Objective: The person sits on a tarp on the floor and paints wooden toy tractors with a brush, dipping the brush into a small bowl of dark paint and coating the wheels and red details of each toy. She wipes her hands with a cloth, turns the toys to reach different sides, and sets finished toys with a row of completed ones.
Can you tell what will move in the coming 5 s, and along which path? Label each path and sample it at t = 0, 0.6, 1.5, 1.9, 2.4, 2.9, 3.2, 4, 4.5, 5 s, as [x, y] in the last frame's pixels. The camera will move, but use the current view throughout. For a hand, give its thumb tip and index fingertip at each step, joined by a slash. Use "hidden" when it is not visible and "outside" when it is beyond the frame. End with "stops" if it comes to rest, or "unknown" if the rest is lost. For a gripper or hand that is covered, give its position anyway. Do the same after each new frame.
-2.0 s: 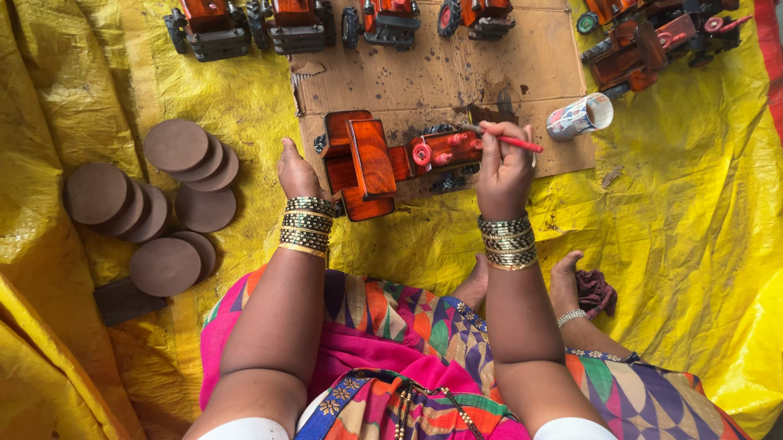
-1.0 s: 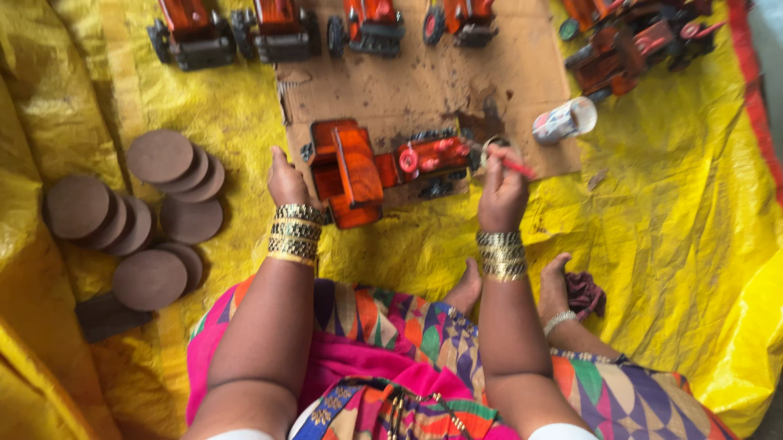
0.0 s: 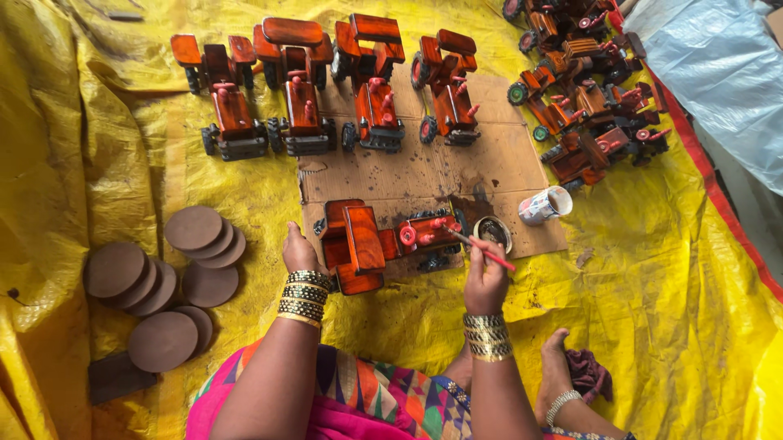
red-handled paintbrush: [481, 248] [487, 251] [512, 263] [520, 273] [516, 273] hidden hidden [581, 294] [561, 327] [552, 321]
left hand: [287, 221]/[301, 222] [289, 221]/[306, 220] [280, 230]/[291, 230] [275, 232]/[288, 232] [284, 231]/[296, 234] [299, 218]/[310, 219] [298, 216]/[307, 217] [238, 228]/[295, 199] [281, 230]/[305, 213] [289, 229]/[300, 255]
right hand: [477, 248]/[473, 244] [491, 249]/[497, 238] [512, 263]/[523, 262] [521, 271]/[532, 270] [502, 265]/[506, 269] [564, 264]/[556, 241] [617, 308]/[605, 295] [587, 302]/[581, 275] [560, 332]/[540, 318] [551, 335]/[530, 318]

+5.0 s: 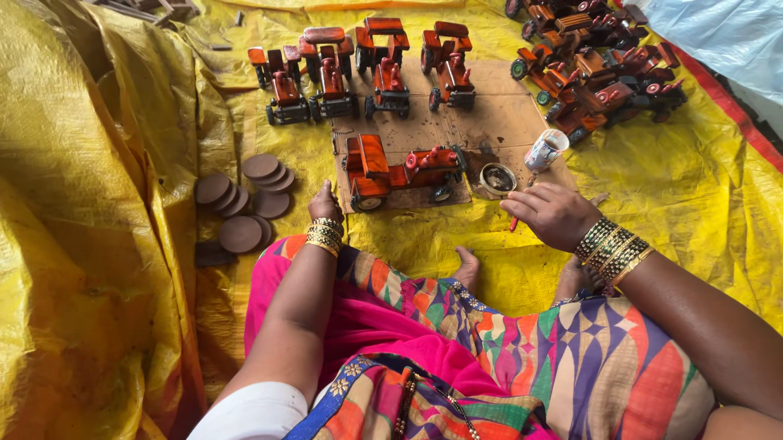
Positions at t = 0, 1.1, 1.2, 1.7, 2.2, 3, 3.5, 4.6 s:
red-handled paintbrush: [524, 202] [538, 171] [533, 177] [529, 185] [528, 189] [514, 187] [521, 186] [511, 193]
left hand: [325, 167]/[334, 187] [445, 314]/[443, 305] [457, 309]/[455, 303] [467, 307]/[476, 312] [476, 342]/[481, 340] [574, 369]/[610, 371] outside [387, 127]/[400, 101]
right hand: [526, 216]/[505, 200] [532, 193]/[523, 179] [532, 197]/[520, 184] [530, 199]/[517, 189] [530, 201]/[517, 191] [517, 201]/[502, 189] [522, 199]/[507, 188] [520, 208]/[498, 196]

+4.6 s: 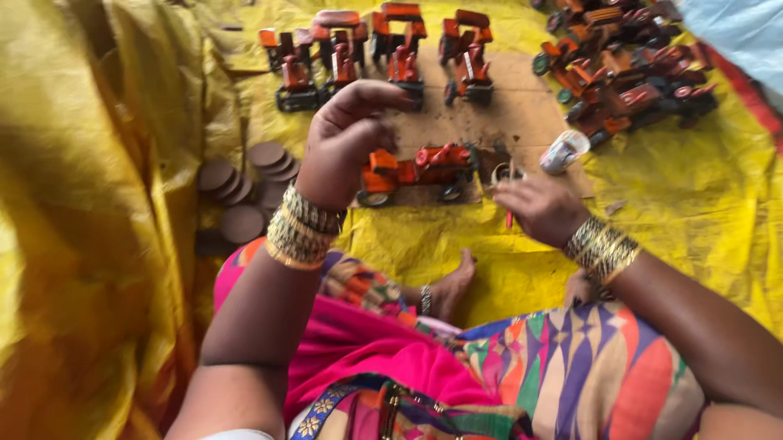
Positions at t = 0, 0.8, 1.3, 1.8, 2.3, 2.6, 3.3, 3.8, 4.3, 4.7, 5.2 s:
red-handled paintbrush: [510, 193] [541, 238] [527, 235] [527, 224] [519, 225] [520, 228] [521, 215] [461, 133] [413, 147] [430, 176] [424, 166]
orange wooden toy tractor with canopy: [412, 172] [422, 190] [423, 188] [434, 177] [431, 172] [434, 176] [417, 185] [421, 190] stops
left hand: [381, 122]/[396, 96] [349, 176]/[365, 193] [342, 174]/[370, 188] [347, 164]/[383, 178] [350, 157]/[389, 169] [357, 162]/[387, 174] [339, 173]/[362, 181] [344, 177]/[367, 185] [345, 183]/[367, 192] stops
right hand: [518, 209]/[497, 195] [541, 248]/[534, 235] [529, 245]/[519, 233] [530, 239]/[520, 227] [521, 237]/[514, 225] [523, 239]/[516, 228] [525, 227]/[517, 214] [462, 143]/[456, 132] [419, 154]/[418, 146] [437, 185]/[433, 177] [429, 176]/[426, 168]

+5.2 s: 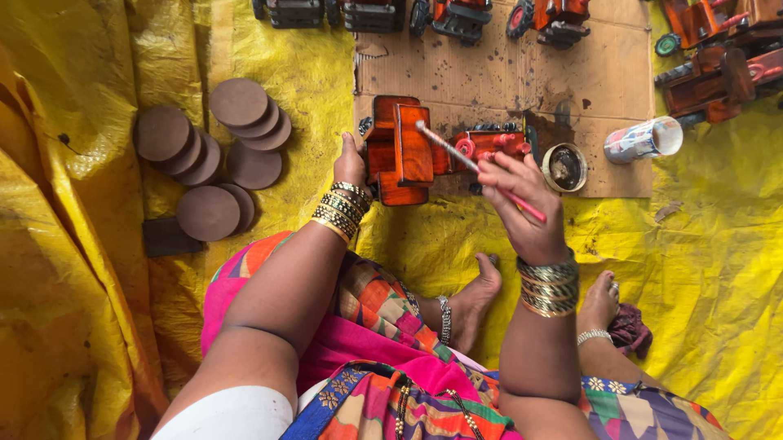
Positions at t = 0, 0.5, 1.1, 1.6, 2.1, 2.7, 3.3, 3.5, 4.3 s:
red-handled paintbrush: [481, 172] [490, 172] [456, 181] [477, 197] [453, 195] [457, 190] [446, 196] [460, 203] [474, 166]
left hand: [344, 132]/[375, 141] [342, 132]/[370, 145] [331, 133]/[361, 150] [332, 134]/[363, 149] [336, 134]/[368, 147] [341, 127]/[367, 143] [343, 123]/[366, 139] stops
right hand: [485, 189]/[483, 177] [491, 191]/[488, 179] [449, 189]/[447, 180] [473, 209]/[470, 200] [452, 212]/[445, 202] [455, 205]/[449, 196] [438, 198]/[435, 195] [453, 210]/[451, 207] [470, 171]/[470, 159]

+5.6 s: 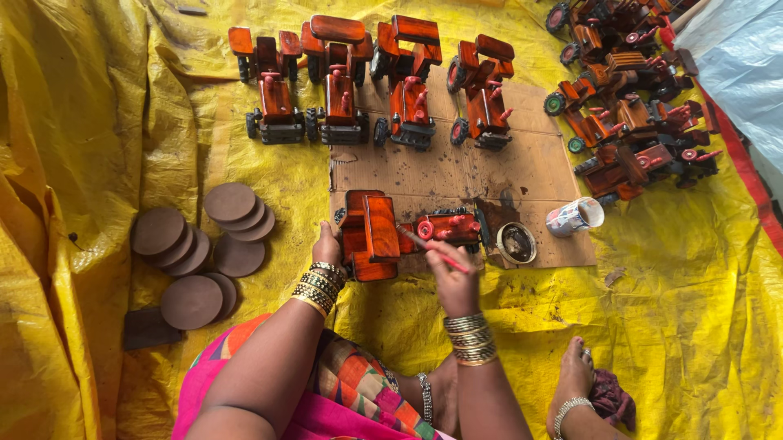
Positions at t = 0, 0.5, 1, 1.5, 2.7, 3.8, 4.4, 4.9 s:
red-handled paintbrush: [433, 249] [444, 246] [430, 270] [438, 251] [435, 254] [435, 271] [439, 271] [426, 271]
right hand: [431, 253]/[429, 246] [446, 254]/[443, 246] [433, 276]/[429, 268] [438, 255]/[436, 247] [480, 245]/[453, 259] [489, 272]/[464, 285] [498, 273]/[473, 286] [446, 274]/[432, 287]

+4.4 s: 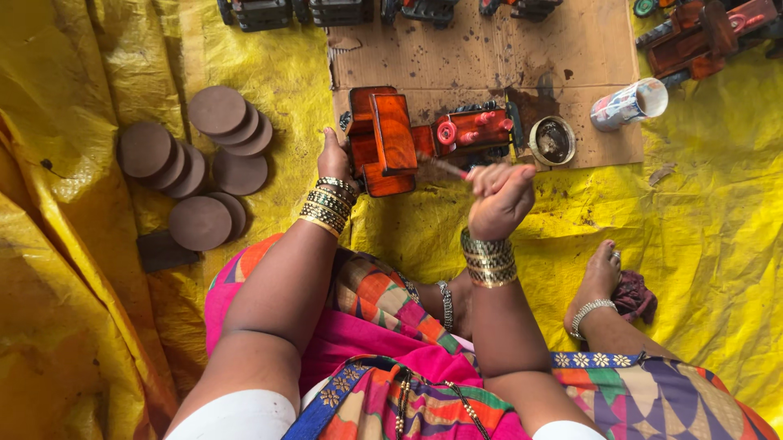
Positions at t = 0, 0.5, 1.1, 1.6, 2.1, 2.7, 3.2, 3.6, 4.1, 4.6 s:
left hand: [324, 124]/[360, 133] [325, 118]/[359, 133] [329, 116]/[356, 127] [330, 115]/[357, 127] [331, 114]/[359, 127] [331, 113]/[359, 125] [330, 114]/[360, 122] [331, 113]/[360, 122] [331, 112]/[359, 123] [325, 112]/[348, 122]
right hand: [533, 174]/[500, 189] [471, 177]/[455, 192] [481, 166]/[464, 180] [477, 152]/[470, 162] [472, 154]/[466, 155] [468, 159]/[467, 154] [456, 164]/[455, 157] stops

